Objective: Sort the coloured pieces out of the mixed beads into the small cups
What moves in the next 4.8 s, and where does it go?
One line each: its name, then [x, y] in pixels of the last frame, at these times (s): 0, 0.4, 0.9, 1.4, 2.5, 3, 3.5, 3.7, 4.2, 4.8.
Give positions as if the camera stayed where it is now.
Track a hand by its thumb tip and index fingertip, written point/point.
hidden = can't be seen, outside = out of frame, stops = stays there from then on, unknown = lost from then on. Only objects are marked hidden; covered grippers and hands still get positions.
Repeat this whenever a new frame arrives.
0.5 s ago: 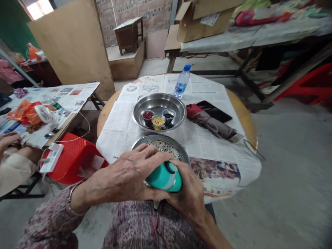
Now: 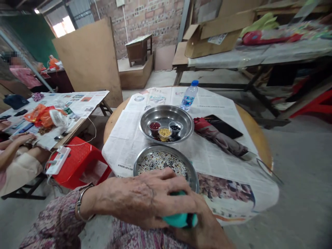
teal thermos bottle: hidden hidden hidden [179, 201] [190, 216] [212, 172] [229, 99] [221, 91] [206, 97] [203, 99]
teal thermos lid: [180, 213] [182, 188] [185, 210] [175, 181] [188, 185] [234, 141] [266, 72] [250, 67] [220, 81] [216, 83]
left hand: [180, 221]/[193, 216] [212, 242]/[188, 162] [194, 246]/[212, 200] [189, 207]/[182, 166] [194, 225]/[202, 161] [137, 146]/[137, 144] [138, 147]/[139, 143] stops

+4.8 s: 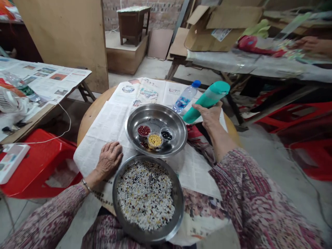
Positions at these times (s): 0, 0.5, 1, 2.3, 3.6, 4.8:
left hand: [122, 153]/[122, 147] [122, 153]/[122, 147] [122, 154]/[122, 147] [123, 154]/[123, 148] [122, 154]/[122, 147] [151, 181]/[156, 169]
right hand: [196, 99]/[206, 98] [176, 147]/[176, 147] [146, 131]/[142, 130] [144, 177]/[141, 177] [154, 139]/[152, 140] [159, 186]/[154, 181]

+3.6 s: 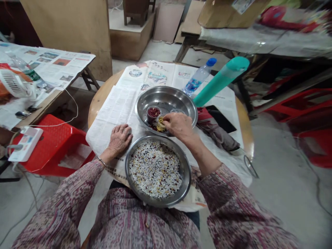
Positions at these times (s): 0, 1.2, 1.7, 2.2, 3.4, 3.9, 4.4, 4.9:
left hand: [131, 135]/[131, 130] [160, 158]/[164, 148] [165, 196]/[168, 186] [147, 162]/[146, 160] [149, 163]/[155, 164] [178, 147]/[178, 148] [176, 114]/[175, 115] [180, 112]/[174, 114]
right hand: [164, 120]/[161, 122] [167, 163]/[162, 159] [179, 177]/[169, 171] [167, 174]/[166, 169] [177, 172]/[171, 167] [166, 175]/[164, 177] [166, 175]/[165, 175] [167, 175]/[166, 175]

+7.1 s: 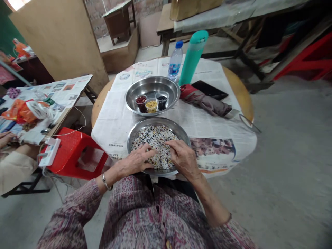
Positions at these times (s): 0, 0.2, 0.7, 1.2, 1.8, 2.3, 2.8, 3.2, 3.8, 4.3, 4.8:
left hand: [153, 165]/[159, 156] [158, 150]/[162, 152] [171, 165]/[175, 146] [150, 146]/[152, 146] [159, 147]/[163, 146] [161, 150]/[163, 142] [159, 165]/[164, 169] [158, 153]/[158, 140] [169, 161]/[172, 156] [141, 147]/[147, 145] [149, 131]/[153, 133]
right hand: [172, 148]/[163, 144] [171, 148]/[163, 145] [174, 144]/[168, 134] [171, 144]/[167, 136] [169, 145]/[166, 138] [172, 144]/[166, 138] [170, 145]/[166, 139] [171, 145]/[166, 139] [174, 145]/[168, 140] [164, 148]/[163, 146] [167, 148]/[163, 146]

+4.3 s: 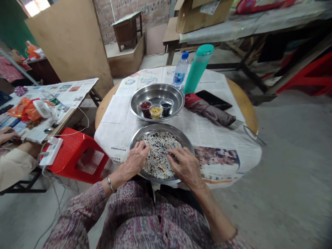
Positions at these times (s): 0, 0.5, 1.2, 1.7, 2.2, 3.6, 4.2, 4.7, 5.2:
left hand: [144, 152]/[151, 150] [154, 136]/[157, 138] [144, 105]/[146, 107] [159, 140]/[160, 141] [152, 152]/[153, 148] [161, 169]/[166, 161] [167, 140]/[167, 137] [162, 161]/[160, 155] [176, 168]/[180, 153]
right hand: [168, 154]/[166, 152] [171, 154]/[166, 152] [171, 154]/[167, 151] [173, 153]/[167, 151] [173, 153]/[167, 151] [176, 151]/[172, 145] [176, 151]/[172, 144] [176, 151]/[172, 145] [178, 151]/[172, 145]

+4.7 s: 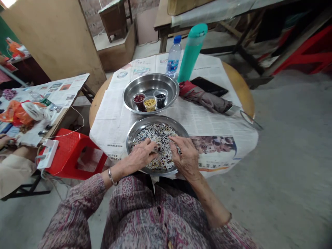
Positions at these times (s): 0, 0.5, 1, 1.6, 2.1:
left hand: [158, 155]/[156, 149] [173, 160]/[176, 145] [157, 160]/[159, 163] [145, 164]/[146, 143] [160, 144]/[168, 140]

